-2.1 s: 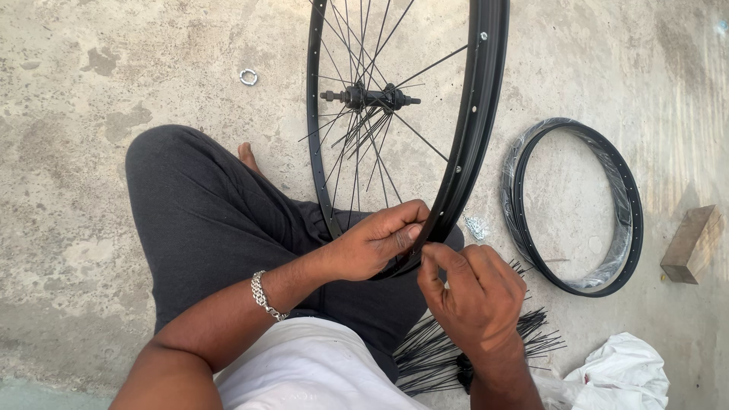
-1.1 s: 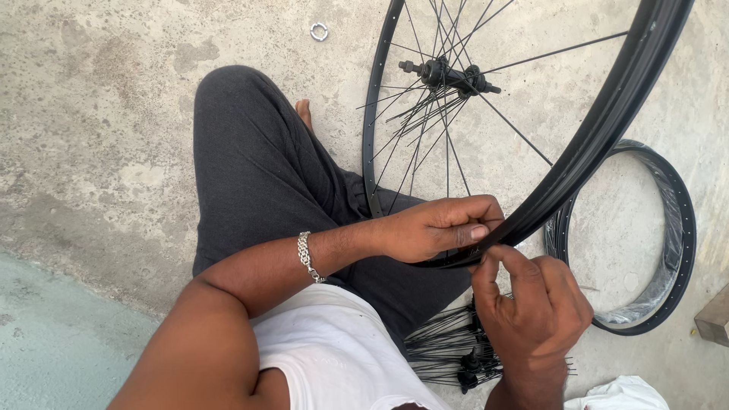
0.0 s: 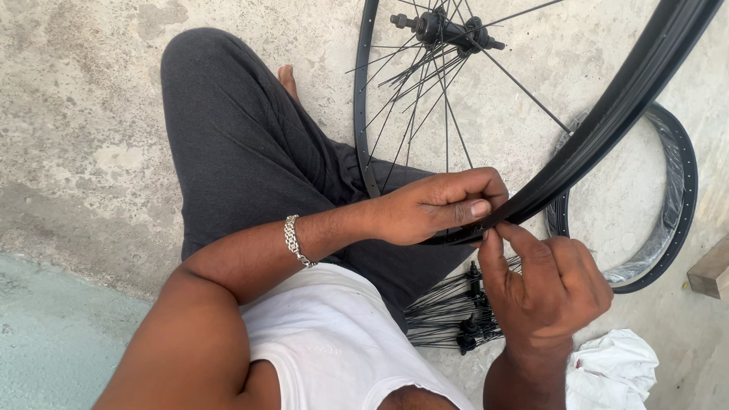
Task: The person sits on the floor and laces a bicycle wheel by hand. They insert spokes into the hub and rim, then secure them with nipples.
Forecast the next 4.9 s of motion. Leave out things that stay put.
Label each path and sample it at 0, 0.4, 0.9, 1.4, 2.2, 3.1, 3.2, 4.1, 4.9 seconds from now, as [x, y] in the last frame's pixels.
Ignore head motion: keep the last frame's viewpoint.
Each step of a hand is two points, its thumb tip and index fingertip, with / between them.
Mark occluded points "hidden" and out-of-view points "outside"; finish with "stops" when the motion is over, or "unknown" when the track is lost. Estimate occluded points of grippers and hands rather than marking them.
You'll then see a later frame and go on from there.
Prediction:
black bicycle wheel with hub and spokes: [490, 68] [480, 68] [468, 70] [464, 76] [488, 79] [517, 84] [516, 85] [499, 93] [481, 92]
left hand: [490, 206]/[498, 217] [483, 210]/[498, 209] [490, 201]/[494, 205] [489, 206]/[491, 206] [491, 206]/[487, 220] [498, 210]/[494, 219] [497, 209]/[494, 218] [500, 222]/[500, 218] [498, 225]/[498, 216]
right hand: [489, 232]/[511, 229] [496, 225]/[511, 225] [503, 222]/[519, 228] [504, 224]/[516, 230] [490, 230]/[499, 234] [498, 228]/[514, 231] [498, 231]/[513, 230] [509, 238]/[522, 246] [497, 239]/[529, 248]

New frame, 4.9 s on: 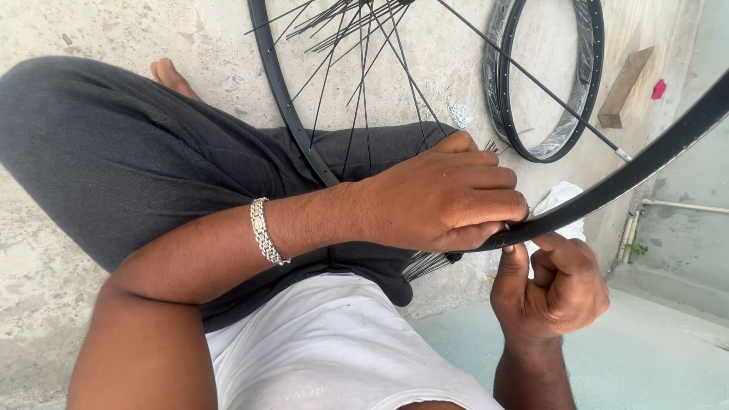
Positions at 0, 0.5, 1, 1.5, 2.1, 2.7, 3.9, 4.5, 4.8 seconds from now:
black bicycle wheel with hub and spokes: [439, 51] [458, 64] [479, 75] [500, 75] [532, 71] [510, 53] [502, 54] stops
small silver spoke nipple: hidden hidden hidden hidden hidden [416, 257] [481, 285] [486, 237] [474, 232]
left hand: [506, 238]/[504, 227] [501, 253]/[515, 247] [479, 211]/[492, 186] [491, 235]/[492, 224] [496, 209]/[494, 214] [483, 209]/[476, 214] [475, 208]/[471, 213] stops
right hand: [505, 238]/[544, 239] [503, 245]/[539, 228] [476, 251]/[473, 238] [522, 230]/[515, 223] [560, 206]/[549, 218] [414, 262]/[401, 259] [493, 286]/[475, 283] [480, 249]/[496, 242] [473, 244]/[483, 237]

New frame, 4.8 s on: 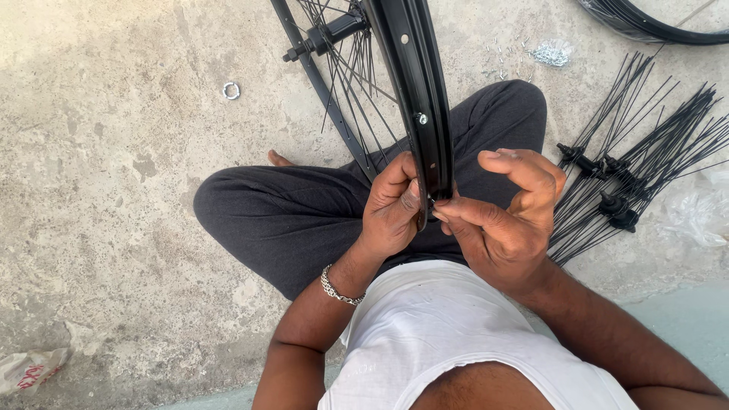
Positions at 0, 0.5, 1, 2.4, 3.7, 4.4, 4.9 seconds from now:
black bicycle wheel with hub and spokes: [367, 59] [368, 55] [361, 44] [371, 39] [376, 64] [383, 69] [385, 69]
small silver spoke nipple: [432, 205] hidden hidden [432, 226] [427, 216] stops
left hand: [417, 186]/[430, 190] [418, 182]/[429, 189] [424, 196]/[434, 192] [409, 215]/[439, 198] [414, 195]/[434, 206] [416, 207]/[438, 199] [416, 207]/[442, 194]
right hand: [437, 216]/[441, 207] [434, 212]/[441, 197] [445, 207]/[444, 202] [438, 245]/[459, 200] [423, 242]/[448, 188] stops

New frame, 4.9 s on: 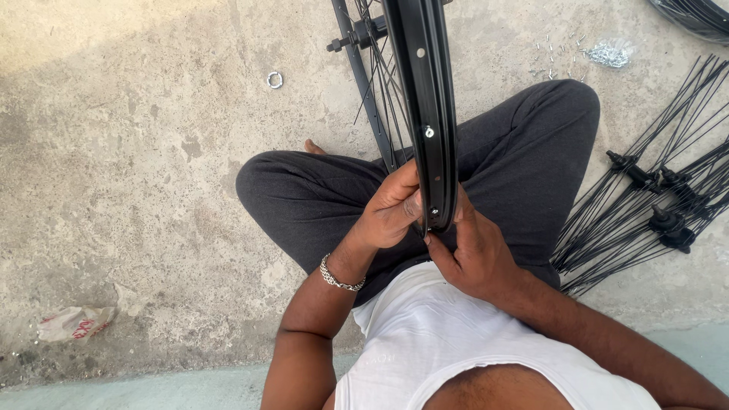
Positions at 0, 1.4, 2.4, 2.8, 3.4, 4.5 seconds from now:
black bicycle wheel with hub and spokes: [395, 63] [385, 68] [438, 67] [440, 66] [440, 63] [412, 79]
small silver spoke nipple: [434, 212] [456, 223] hidden hidden hidden hidden
left hand: [417, 196]/[445, 186] [446, 147]/[498, 144] [454, 124]/[458, 120] [279, 94]/[296, 65] [222, 125]/[202, 81] [224, 129]/[239, 110]
right hand: [430, 237]/[450, 181] [445, 260]/[431, 221] [372, 257]/[381, 246] [411, 222]/[406, 186] [266, 124]/[264, 129] [271, 126]/[269, 126]

